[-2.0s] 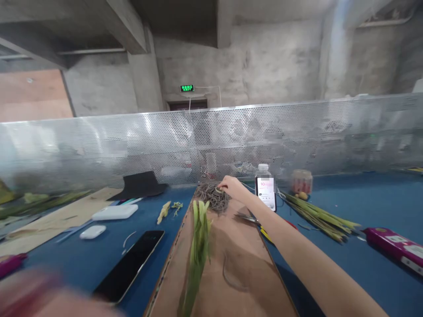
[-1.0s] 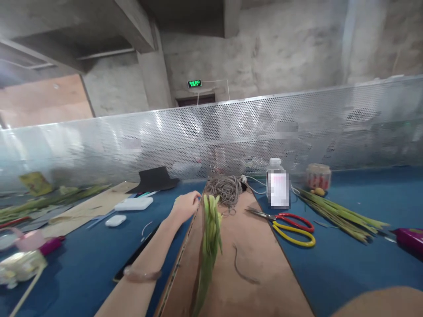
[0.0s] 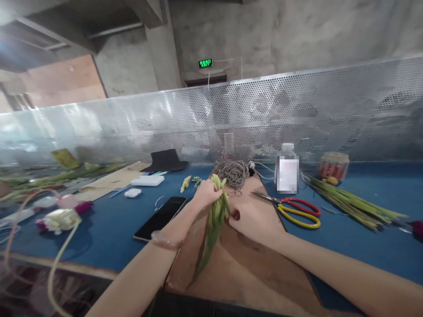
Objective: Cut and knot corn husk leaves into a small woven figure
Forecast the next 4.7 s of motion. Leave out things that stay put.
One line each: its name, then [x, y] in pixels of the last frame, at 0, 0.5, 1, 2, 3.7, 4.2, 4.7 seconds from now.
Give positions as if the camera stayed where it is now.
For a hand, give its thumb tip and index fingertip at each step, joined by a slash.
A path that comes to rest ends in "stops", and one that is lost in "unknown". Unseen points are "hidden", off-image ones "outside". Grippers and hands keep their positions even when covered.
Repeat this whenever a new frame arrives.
long corn husk leaf: [223, 195] [223, 178] [223, 177] [232, 180] hidden hidden hidden
bunch of green corn husks: [213, 227] [213, 227] [213, 227] [213, 231] [218, 225] [219, 218] [218, 227]
small green husk piece: hidden hidden hidden hidden [213, 165] [196, 171] [199, 173]
right hand: [236, 216]/[243, 223] [238, 201]/[239, 207] [245, 199]/[245, 204] [241, 190]/[237, 190] [217, 166]/[216, 167] [208, 159]/[209, 158] [243, 171]/[242, 171]

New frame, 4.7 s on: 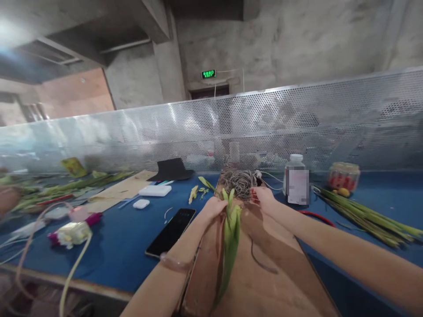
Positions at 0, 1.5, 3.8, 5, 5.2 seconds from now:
small green husk piece: [208, 184] hidden [187, 182] stops
left hand: [227, 204]/[225, 203] [218, 185]/[210, 183] [189, 184]/[183, 181] [219, 186]/[220, 187] [218, 183]/[221, 188]
right hand: [251, 182]/[250, 181] [251, 200]/[246, 198] [257, 251]/[239, 257] [246, 212]/[241, 210] [247, 203]/[243, 197]

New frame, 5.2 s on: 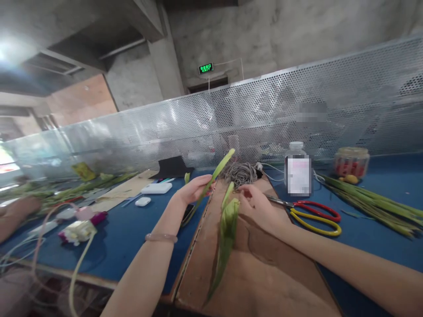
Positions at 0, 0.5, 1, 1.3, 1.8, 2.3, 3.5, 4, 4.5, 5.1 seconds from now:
long corn husk leaf: [209, 184] [222, 190] [208, 186] [203, 187] [197, 184] [179, 172] [203, 183] [206, 171] [215, 179] [214, 177]
narrow corn husk leaf: [228, 193] [228, 193] [228, 193] [228, 193] [228, 193] [220, 183] [203, 226] stops
left hand: [213, 177]/[216, 182] [219, 194]/[219, 198] [206, 187]/[205, 192] [203, 186]/[201, 191] [199, 179]/[199, 184] [181, 165]/[183, 173] [204, 179]/[206, 183] [202, 181]/[208, 184] [214, 179]/[221, 176] [217, 172]/[216, 176]
right hand: [242, 195]/[239, 190] [251, 165]/[247, 161] [234, 150]/[232, 150] [236, 138]/[235, 137] [237, 172]/[236, 169] [222, 182]/[223, 180] unknown

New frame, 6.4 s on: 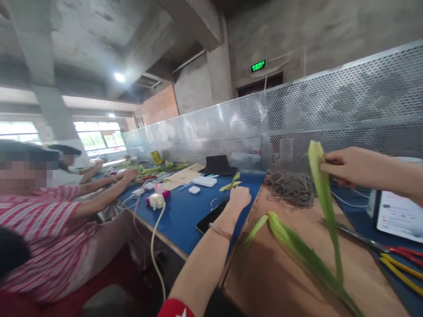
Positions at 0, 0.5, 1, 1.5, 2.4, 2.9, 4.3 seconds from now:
long corn husk leaf: [325, 195] [326, 195] [320, 199] [319, 198] [290, 208] [284, 207] [306, 185]
left hand: [252, 192]/[249, 188] [243, 193]/[240, 189] unknown
right hand: [317, 169]/[323, 176] [320, 166]/[325, 173] [315, 169]/[317, 178] [314, 167]/[314, 174] [282, 182]/[281, 189] [279, 179]/[279, 183] [312, 156]/[306, 159]

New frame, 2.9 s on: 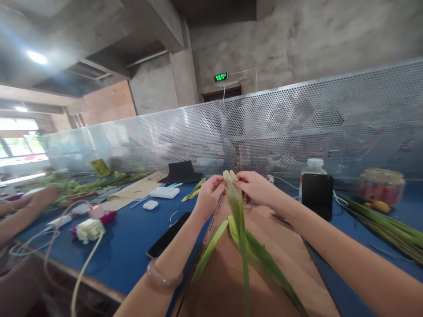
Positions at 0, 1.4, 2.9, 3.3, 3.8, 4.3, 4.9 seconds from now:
red and yellow scissors: [313, 242] [313, 242] [317, 232] [305, 227] [315, 239] stops
long corn husk leaf: [238, 211] [255, 187] [244, 182] [240, 184] [263, 200] [264, 203] [262, 204]
left hand: [227, 183]/[230, 183] [254, 216]/[245, 180] [237, 193]/[236, 197] [233, 197]/[231, 199] [251, 209]/[252, 214] [253, 212]/[255, 221] [250, 208]/[257, 221]
right hand: [233, 184]/[233, 188] [259, 160]/[256, 163] [337, 241]/[326, 237] [290, 225]/[299, 228] [291, 237]/[297, 240] [293, 238]/[299, 242] [297, 237]/[294, 237]

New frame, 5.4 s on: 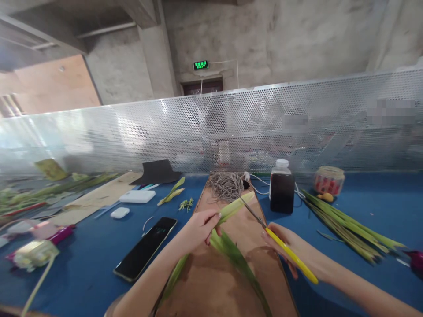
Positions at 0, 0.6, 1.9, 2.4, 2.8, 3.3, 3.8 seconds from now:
red and yellow scissors: [276, 239] [274, 245] [274, 249] [273, 250] [272, 252] stops
left hand: [221, 216]/[222, 227] [225, 214]/[226, 206] [228, 211]/[225, 205] [232, 217]/[228, 207] [233, 218]/[227, 208] stops
right hand: [262, 235]/[263, 237] [260, 241]/[262, 246] [257, 246]/[257, 248] [257, 247]/[258, 251] [254, 249]/[260, 254] [254, 250]/[266, 259] [255, 254]/[265, 262]

